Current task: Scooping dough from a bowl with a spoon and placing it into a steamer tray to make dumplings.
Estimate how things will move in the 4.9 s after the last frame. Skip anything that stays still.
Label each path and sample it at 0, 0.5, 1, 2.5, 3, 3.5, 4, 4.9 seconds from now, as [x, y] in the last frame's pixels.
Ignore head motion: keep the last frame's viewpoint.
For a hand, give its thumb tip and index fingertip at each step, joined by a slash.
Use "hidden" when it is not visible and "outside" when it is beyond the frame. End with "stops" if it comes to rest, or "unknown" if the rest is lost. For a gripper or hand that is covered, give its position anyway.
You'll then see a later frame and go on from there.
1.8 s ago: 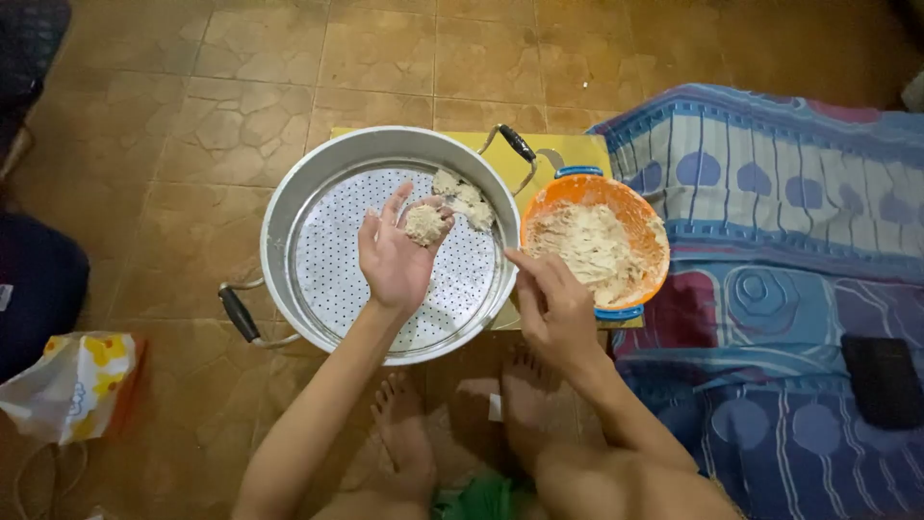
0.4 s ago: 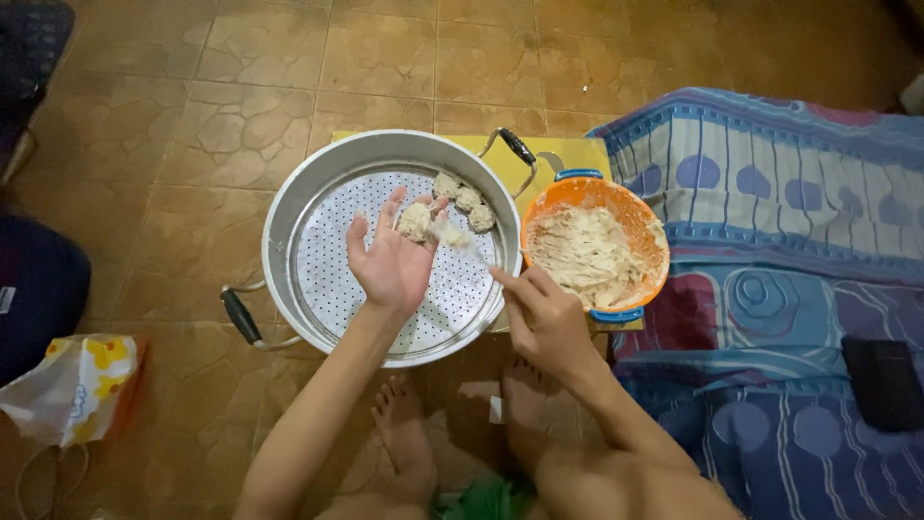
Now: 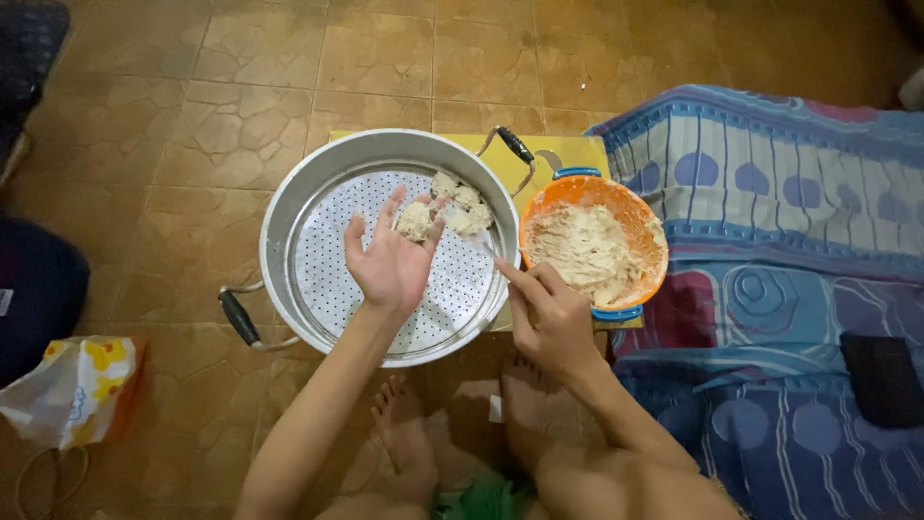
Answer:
left hand: [353, 215]/[399, 187] [354, 215]/[401, 188] [353, 215]/[404, 188] [357, 226]/[393, 179] [351, 222]/[395, 181] [351, 224]/[391, 179] [354, 227]/[390, 176] [380, 214]/[423, 191]

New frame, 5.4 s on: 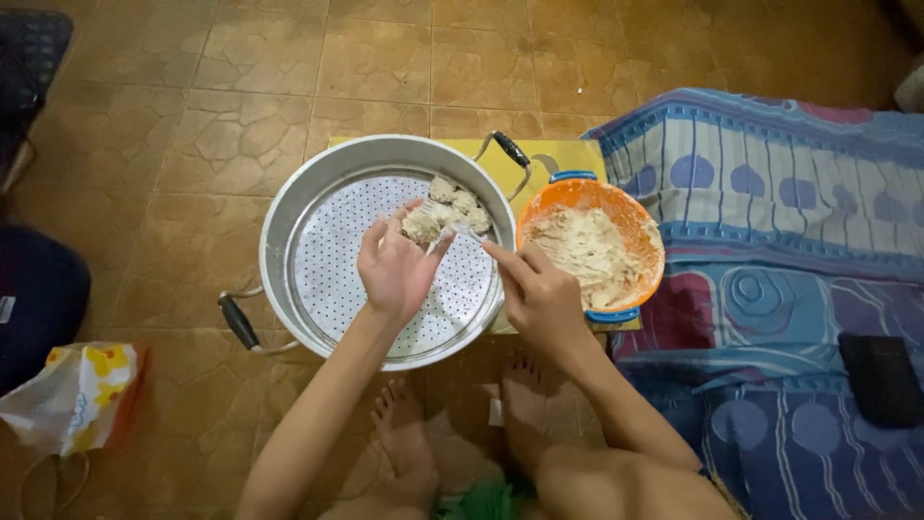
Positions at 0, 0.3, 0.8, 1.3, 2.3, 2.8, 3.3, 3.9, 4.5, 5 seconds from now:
metal fork: [478, 240] [478, 233] [486, 234] [484, 244] [483, 256] [479, 260] [486, 248] stops
filled dumpling: [422, 224] [420, 227] [418, 223] [421, 203] [416, 222] [417, 221] [419, 223] [421, 223] [430, 228] [432, 230]
right hand: [506, 265]/[482, 245] [505, 260]/[482, 238] [516, 259]/[491, 238] [511, 273]/[489, 255] [508, 285]/[490, 272] [503, 283]/[486, 270] [510, 278]/[491, 257] [511, 274]/[494, 254] stops

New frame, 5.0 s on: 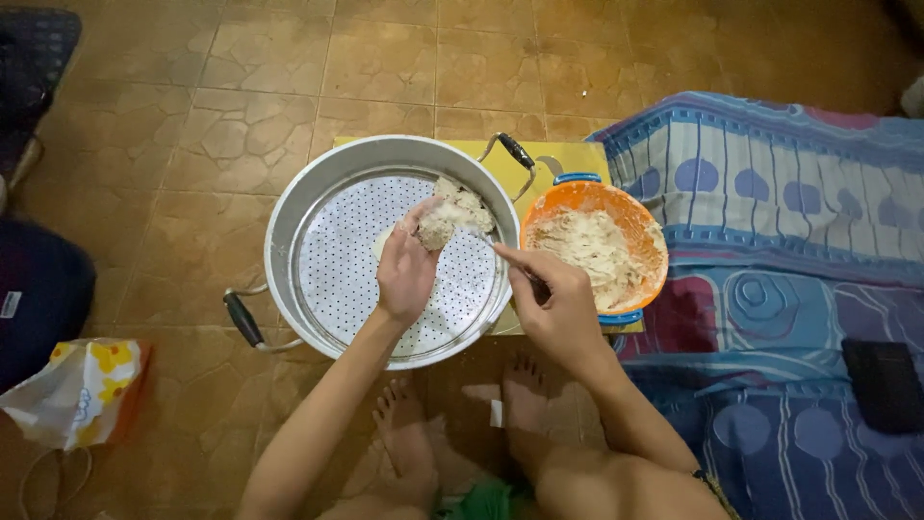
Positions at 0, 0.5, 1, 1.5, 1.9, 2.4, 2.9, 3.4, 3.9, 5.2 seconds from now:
metal fork: [489, 243] [483, 253] [484, 248] [490, 252] [479, 268] [489, 265] [477, 265] [474, 257] [484, 246] [487, 251]
filled dumpling: [435, 230] [437, 230] [436, 229] [427, 228] [418, 220] [417, 226] stops
left hand: [397, 224]/[436, 195] [395, 222]/[441, 193] [389, 220]/[437, 191] [380, 219]/[420, 187] [369, 219]/[404, 187] [367, 221]/[390, 196] [374, 220]/[414, 198] [374, 220]/[423, 198] stops
right hand: [514, 270]/[493, 248] [506, 274]/[487, 259] [505, 271]/[487, 255] [516, 278]/[495, 260] [505, 288]/[486, 274] [515, 287]/[496, 271] [504, 290]/[484, 274] [500, 284]/[480, 265] [507, 274]/[487, 249] [512, 280]/[493, 259]

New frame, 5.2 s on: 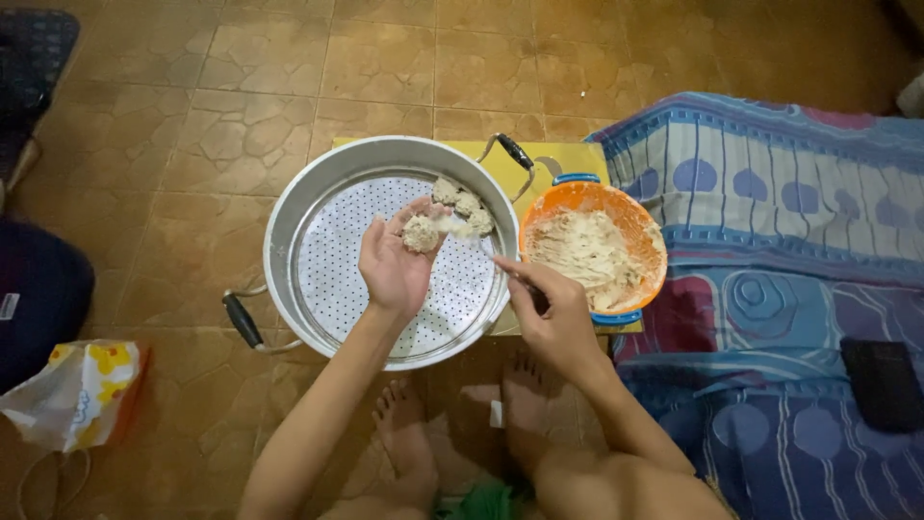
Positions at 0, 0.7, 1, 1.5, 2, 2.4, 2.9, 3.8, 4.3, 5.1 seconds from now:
metal fork: [488, 251] [483, 263] [488, 261] [477, 264] [472, 271] [475, 260] [478, 264] [469, 269] [474, 268] [485, 265]
left hand: [374, 217]/[423, 196] [368, 221]/[410, 190] [376, 222]/[399, 201] [376, 224]/[395, 191] stops
right hand: [512, 281]/[494, 259] [510, 287]/[490, 267] [513, 285]/[495, 267] [504, 288]/[485, 268] [499, 295]/[477, 277] [502, 287]/[482, 263] [501, 291]/[483, 269] [499, 295]/[474, 278] [508, 296]/[483, 277] [513, 289]/[491, 268]

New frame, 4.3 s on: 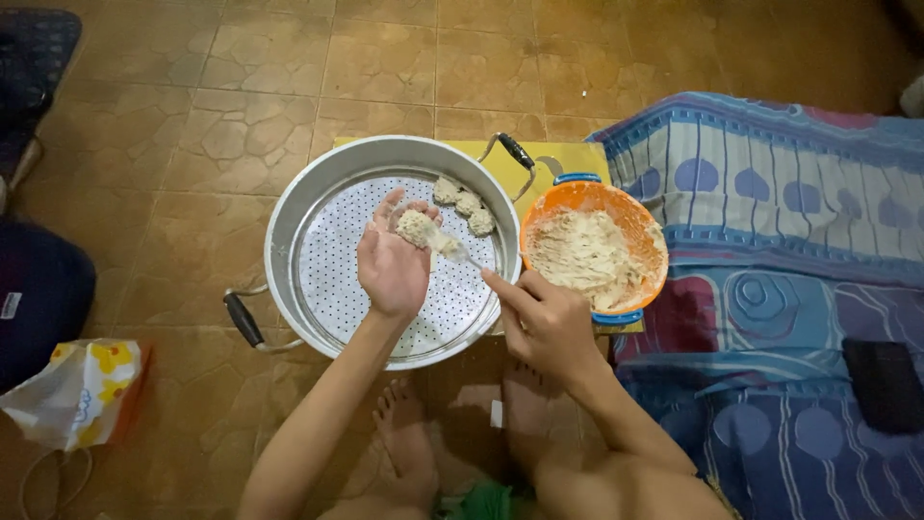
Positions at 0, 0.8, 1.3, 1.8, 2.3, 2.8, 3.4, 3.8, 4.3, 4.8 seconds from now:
metal fork: [475, 266] [485, 262] [486, 258] [539, 247] [546, 253] [542, 255] stops
filled dumpling: [414, 227] [416, 230] [420, 230] [394, 200] [420, 183] [431, 182] stops
left hand: [368, 225]/[397, 189] [362, 221]/[399, 191] [377, 213]/[403, 187] [397, 222]/[389, 175] [417, 199]/[421, 171] [431, 194]/[427, 164] [430, 189]/[411, 156] [431, 194]/[411, 155] [416, 198]/[413, 156] [416, 192]/[417, 151]
right hand: [508, 293]/[484, 275] [513, 286]/[492, 266] [515, 281]/[493, 261] [555, 271]/[541, 246] [560, 278]/[550, 255] stops

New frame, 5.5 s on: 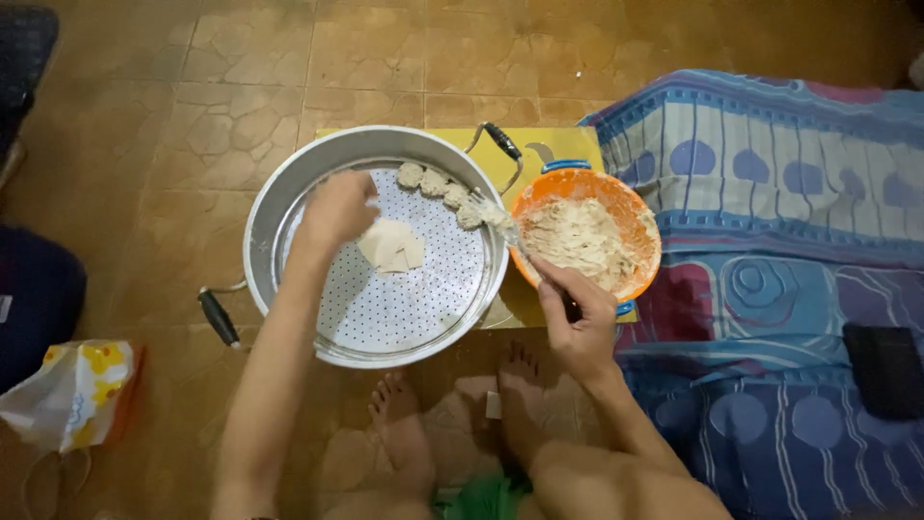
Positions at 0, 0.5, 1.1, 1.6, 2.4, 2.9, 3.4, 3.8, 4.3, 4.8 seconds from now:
metal fork: [524, 248] [516, 251] [518, 249] [521, 250] [484, 262] [489, 264] [616, 243] [623, 218] [603, 218] [609, 213]
square dumpling wrapper: [387, 244] [387, 244] [395, 243] [390, 244] [417, 233] [433, 234] stops
left hand: [369, 213]/[370, 197] [393, 255]/[376, 234] [393, 253]/[379, 238] [371, 232]/[378, 230] [390, 217]/[416, 203] [414, 231]/[417, 198] [409, 240]/[410, 202] [411, 243]/[410, 205] stops
right hand: [546, 278]/[532, 255] [538, 277]/[524, 254] [540, 276]/[526, 251] [543, 276]/[529, 252] [509, 286]/[491, 266] [518, 288]/[498, 267] [635, 251]/[624, 252] [630, 215]/[636, 229] [605, 221]/[598, 232] [617, 219]/[612, 219]

